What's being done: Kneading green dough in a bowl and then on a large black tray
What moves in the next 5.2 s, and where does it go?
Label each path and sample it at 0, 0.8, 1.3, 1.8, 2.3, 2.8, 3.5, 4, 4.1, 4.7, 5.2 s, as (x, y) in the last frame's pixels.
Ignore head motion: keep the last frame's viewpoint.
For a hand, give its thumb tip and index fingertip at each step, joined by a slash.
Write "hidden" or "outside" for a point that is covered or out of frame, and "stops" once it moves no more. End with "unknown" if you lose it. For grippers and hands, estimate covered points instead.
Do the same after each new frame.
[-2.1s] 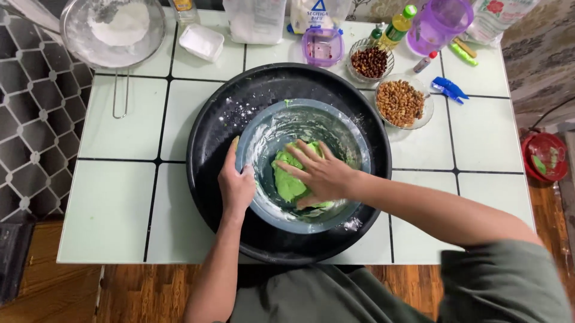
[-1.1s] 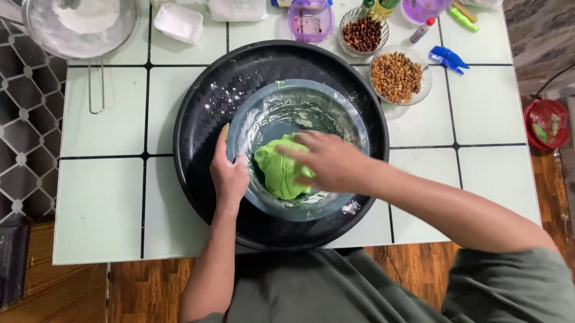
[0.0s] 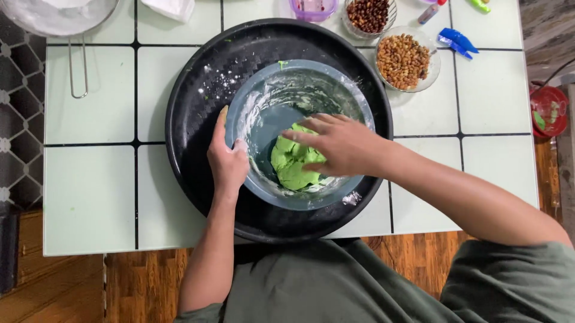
green dough: (297, 160) (290, 114) (291, 149) (289, 124) (312, 145) (300, 145) (305, 138) (289, 129) (290, 135) (311, 144) (289, 137)
right hand: (304, 172)/(289, 138) (301, 136)/(290, 101) (290, 181)/(261, 144) (289, 130)/(282, 101) (300, 159)/(296, 114) (273, 141)/(268, 125) (320, 170)/(323, 130) (269, 141)/(256, 126) (271, 141)/(256, 121) (324, 162)/(312, 123) (269, 139)/(259, 123)

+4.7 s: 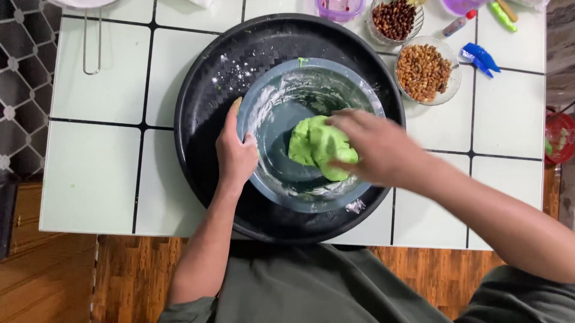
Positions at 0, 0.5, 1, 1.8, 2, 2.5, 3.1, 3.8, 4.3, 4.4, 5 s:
green dough: (322, 147) (298, 137) (309, 137) (300, 128) (307, 121) (297, 149) (311, 128) (305, 141) (315, 163) (305, 165) (302, 145)
right hand: (333, 167)/(324, 127) (278, 137)/(269, 120) (338, 170)/(331, 154) (298, 125)/(296, 96) (319, 152)/(317, 118) (286, 174)/(277, 118) (329, 161)/(312, 125) (291, 127)/(281, 108) (329, 188)/(331, 177) (306, 183)/(300, 151) (285, 131)/(289, 117)

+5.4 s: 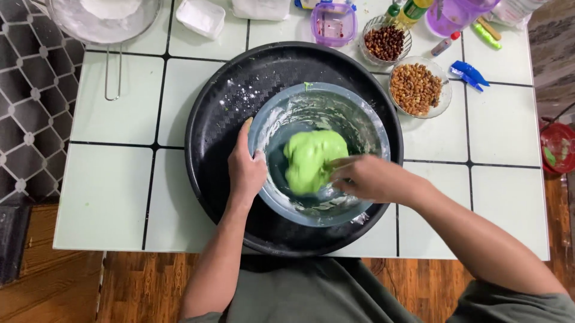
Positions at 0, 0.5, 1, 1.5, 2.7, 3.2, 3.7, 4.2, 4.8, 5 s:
green dough: (314, 160) (301, 160) (320, 147) (304, 165) (296, 155) (315, 157) (303, 156) (311, 150) (301, 157) (305, 140)
right hand: (333, 183)/(320, 170) (288, 161)/(285, 131) (329, 176)/(323, 149) (291, 175)/(279, 146) (291, 152)/(289, 127) (333, 191)/(318, 182) (293, 160)/(282, 131) (332, 192)/(319, 169) (280, 159)/(276, 138) (305, 140)/(306, 115)

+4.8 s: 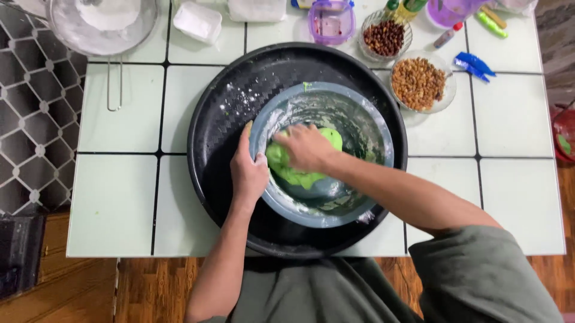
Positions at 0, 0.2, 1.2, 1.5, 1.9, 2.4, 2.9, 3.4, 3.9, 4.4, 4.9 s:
green dough: (303, 159) (305, 142) (304, 157) (319, 136) (315, 164) (310, 133) (320, 171) (300, 139) (304, 178) (308, 141) (308, 176)
right hand: (282, 162)/(276, 142) (305, 142)/(304, 117) (285, 154)/(281, 129) (331, 160)/(335, 126) (298, 194)/(290, 144) (311, 133)/(313, 111) (309, 196)/(299, 146) (302, 144)/(303, 122) (300, 198)/(296, 140) (320, 162)/(310, 139) (301, 196)/(293, 143)

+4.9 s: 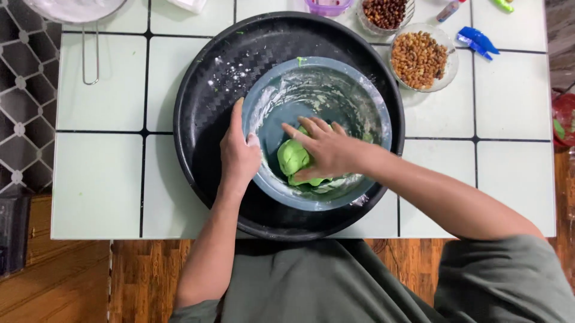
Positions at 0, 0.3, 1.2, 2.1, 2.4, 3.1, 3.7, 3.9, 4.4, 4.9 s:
green dough: (300, 159) (298, 153) (298, 151) (300, 148) (290, 141) (312, 144) (304, 137) (301, 119) (306, 145) (303, 143)
right hand: (293, 179)/(285, 124) (287, 144)/(285, 125) (282, 163)/(284, 116) (312, 173)/(294, 136) (284, 162)/(272, 112) (338, 177)/(334, 165) (294, 129)/(292, 107) (308, 130)/(299, 105) (303, 178)/(285, 125) (288, 133)/(289, 114)

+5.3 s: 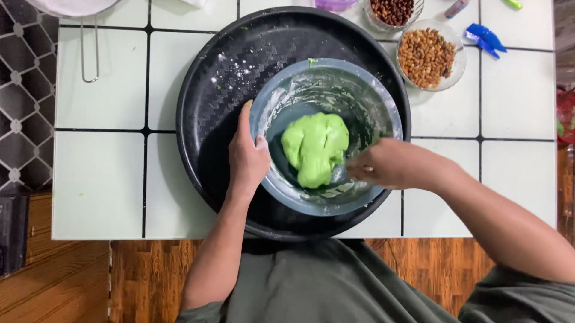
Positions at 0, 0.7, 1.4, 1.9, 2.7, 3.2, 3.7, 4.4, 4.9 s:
green dough: (315, 147) (305, 134) (315, 151) (306, 133) (310, 138) (315, 112) (316, 143) (314, 110) (315, 151)
right hand: (344, 179)/(346, 174) (309, 132)/(305, 106) (293, 179)/(280, 134) (295, 125)/(294, 99) (293, 137)/(283, 109) (324, 130)/(312, 110) (317, 160)/(309, 118) (322, 125)/(317, 107) (310, 179)/(299, 126)

